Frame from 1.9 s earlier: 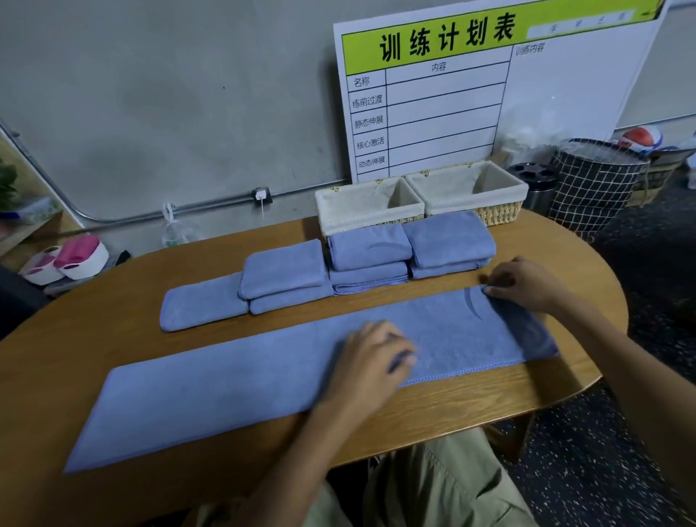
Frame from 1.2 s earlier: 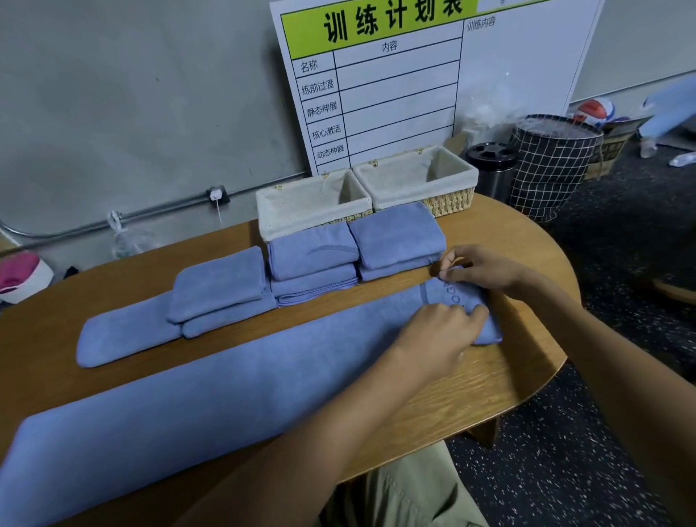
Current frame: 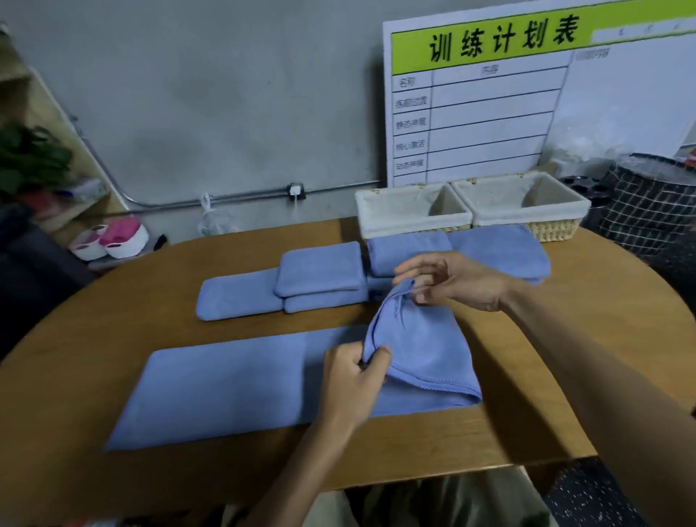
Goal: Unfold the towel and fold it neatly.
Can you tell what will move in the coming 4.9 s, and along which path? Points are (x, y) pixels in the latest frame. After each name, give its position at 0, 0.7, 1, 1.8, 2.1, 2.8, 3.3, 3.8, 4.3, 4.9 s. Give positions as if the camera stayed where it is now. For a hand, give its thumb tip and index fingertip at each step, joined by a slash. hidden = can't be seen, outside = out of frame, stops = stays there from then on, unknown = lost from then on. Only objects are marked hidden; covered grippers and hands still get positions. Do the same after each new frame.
blue towel with printed lettering: (326, 375) (297, 363) (251, 370) (234, 392) (250, 386) (257, 376) (270, 371) (258, 373) (238, 364) (245, 370)
left hand: (386, 344)/(360, 375) (262, 349)/(255, 356) (183, 358)/(180, 354) (118, 420)/(114, 402) (130, 422)/(134, 397) (374, 408)/(353, 399) (372, 388)/(359, 394) (355, 385)/(354, 382) (250, 382)/(252, 379) (316, 411)/(296, 411)
right hand: (417, 301)/(399, 277) (289, 283)/(291, 286) (216, 292)/(220, 296) (194, 330)/(202, 333) (304, 306)/(309, 309) (343, 325)/(356, 324) (364, 318)/(353, 297) (352, 319)/(333, 298) (260, 318)/(257, 306) (275, 326)/(279, 319)

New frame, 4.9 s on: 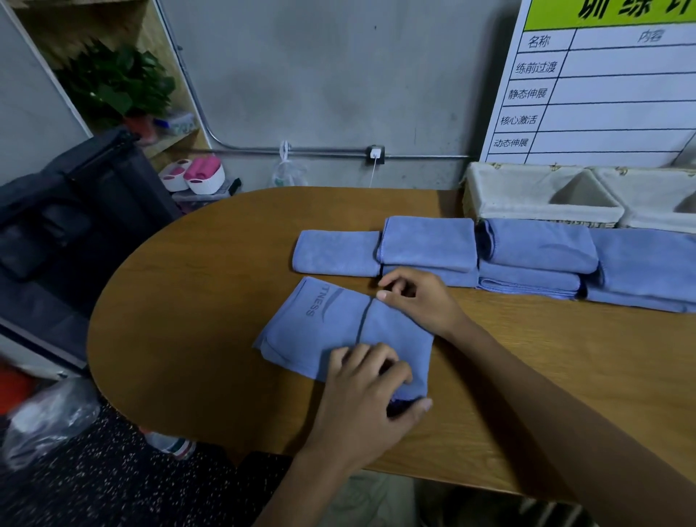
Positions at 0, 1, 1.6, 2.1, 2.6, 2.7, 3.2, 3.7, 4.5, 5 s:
blue towel with printed lettering: (348, 331) (363, 342) (369, 340) (350, 340) (346, 325) (347, 325) (349, 329) (347, 329) (335, 259) (343, 238)
left hand: (429, 395)/(403, 388) (349, 359)/(349, 347) (373, 409)/(368, 384) (319, 344)/(316, 339) (314, 286)/(296, 275) (315, 287)/(299, 275) (335, 308)/(336, 280) (325, 308)/(301, 278) (322, 246)/(299, 200) (328, 221)/(331, 205)
right hand: (378, 293)/(381, 286) (405, 332)/(402, 323) (411, 339)/(400, 336) (396, 369)/(382, 332) (372, 292)/(383, 281) (376, 293)/(385, 277) (362, 322)/(358, 291) (371, 324)/(378, 288) (356, 259)/(365, 218) (358, 228)/(363, 223)

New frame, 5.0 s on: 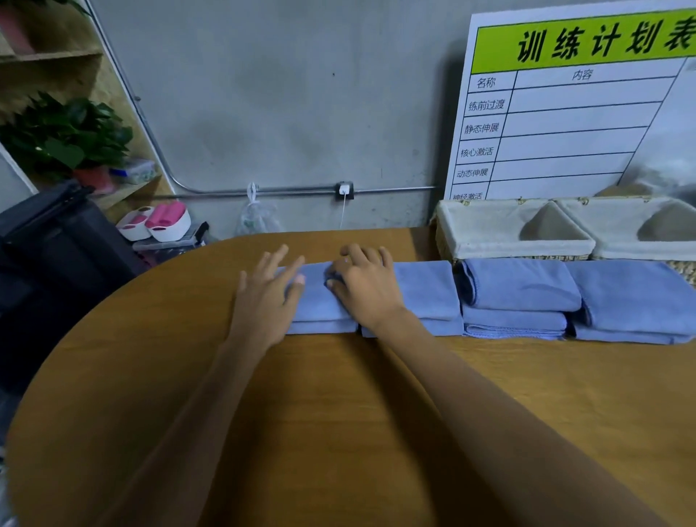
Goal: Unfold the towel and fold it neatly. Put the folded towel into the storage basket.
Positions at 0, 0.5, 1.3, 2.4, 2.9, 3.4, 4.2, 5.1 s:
blue towel with printed lettering: (315, 293) (298, 291) (298, 291) (298, 291) (298, 291) (298, 291) (298, 291) (300, 279)
lined wicker basket: (511, 230) (511, 230) (501, 231) (519, 417) (492, 485) (475, 453) (464, 439) (464, 439)
left hand: (298, 276)/(300, 258) (383, 235)/(385, 242) (436, 222)/(434, 226) (381, 374)/(373, 378) (390, 436)/(416, 437) (376, 407)/(385, 389) (306, 323)/(314, 337) (297, 273)/(276, 264)
right hand: (332, 281)/(336, 274) (508, 231)/(503, 232) (538, 217)/(536, 218) (647, 303)/(632, 253) (577, 410)/(569, 377) (554, 387)/(550, 357) (537, 328)/(535, 315) (305, 283)/(307, 285)

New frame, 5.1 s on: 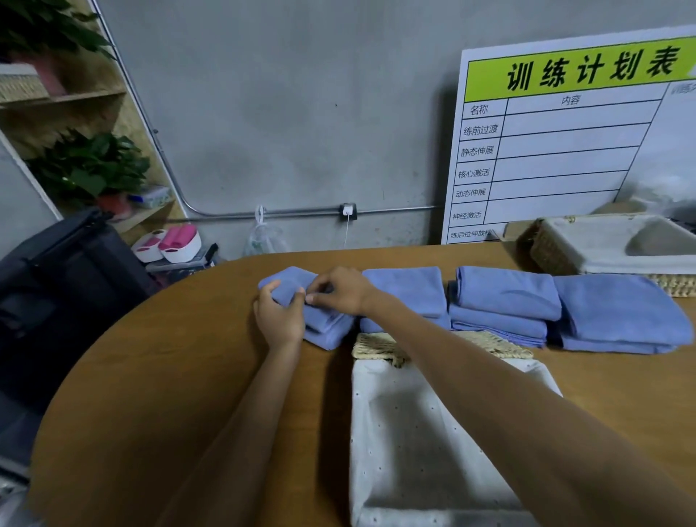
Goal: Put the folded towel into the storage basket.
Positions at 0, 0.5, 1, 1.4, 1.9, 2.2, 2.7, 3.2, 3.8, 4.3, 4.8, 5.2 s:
blue towel with printed lettering: (302, 296) (336, 257) (412, 330) (430, 374) (426, 443) (420, 448) (419, 447) (418, 453) (417, 450) (421, 451) (426, 465) (426, 465)
folded blue towel: (328, 334) (328, 334) (328, 334) (328, 334) (328, 334) (328, 334) (328, 334) (328, 334) (328, 334) (328, 334) (328, 334) (319, 310)
left hand: (300, 290)/(281, 282) (298, 243)/(287, 213) (376, 307)/(369, 270) (412, 370)/(389, 299) (426, 445)/(421, 394) (429, 483)/(411, 407) (402, 475)/(411, 410) (388, 468)/(381, 418) (384, 490)/(374, 425) (392, 492)/(384, 416) (314, 315)/(308, 310) (319, 303)/(290, 290)
right hand: (307, 299)/(310, 301) (372, 210)/(330, 235) (428, 303)/(464, 233) (441, 344)/(436, 300) (428, 442)/(412, 378) (421, 463)/(407, 392) (423, 469)/(398, 399) (425, 485)/(399, 406) (444, 483)/(412, 405) (443, 488)/(414, 391) (397, 338)/(395, 311) (352, 308)/(354, 311)

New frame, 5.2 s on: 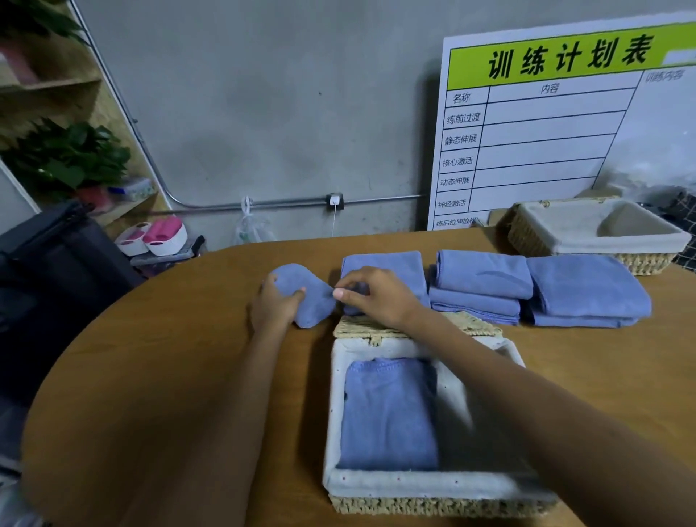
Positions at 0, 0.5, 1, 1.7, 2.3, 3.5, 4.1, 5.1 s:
folded blue towel: (303, 294) (274, 281) (419, 297) (493, 407) (489, 405) (476, 409) (469, 408) (482, 423)
left hand: (303, 289)/(275, 277) (269, 285)/(264, 256) (400, 302)/(390, 254) (472, 405)/(461, 362) (474, 425)/(464, 363) (475, 428)/(457, 365) (477, 437)/(461, 362) (370, 292)/(371, 268)
right hand: (334, 291)/(337, 294) (334, 279)/(331, 275) (429, 271)/(426, 218) (479, 397)/(467, 341) (490, 413)/(483, 369) (490, 428)/(494, 385) (484, 431)/(486, 380) (389, 293)/(390, 271)

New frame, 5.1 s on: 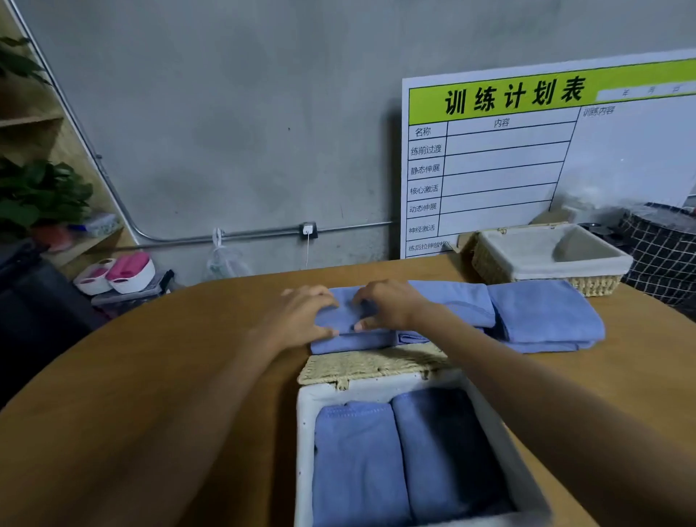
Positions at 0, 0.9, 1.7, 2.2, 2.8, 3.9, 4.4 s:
folded blue towel: (346, 311) (343, 288) (359, 322) (371, 416) (368, 441) (362, 455) (360, 455)
left hand: (336, 328)/(338, 303) (309, 248)/(320, 278) (341, 312)/(332, 264) (363, 418)/(367, 356) (355, 453)/(357, 386) (353, 506)/(354, 407) (348, 502)/(353, 400)
right hand: (356, 329)/(357, 305) (362, 269)/(356, 252) (396, 318)/(381, 277) (402, 427)/(381, 364) (390, 469)/(371, 402) (390, 495)/(370, 417) (396, 496)/(368, 403)

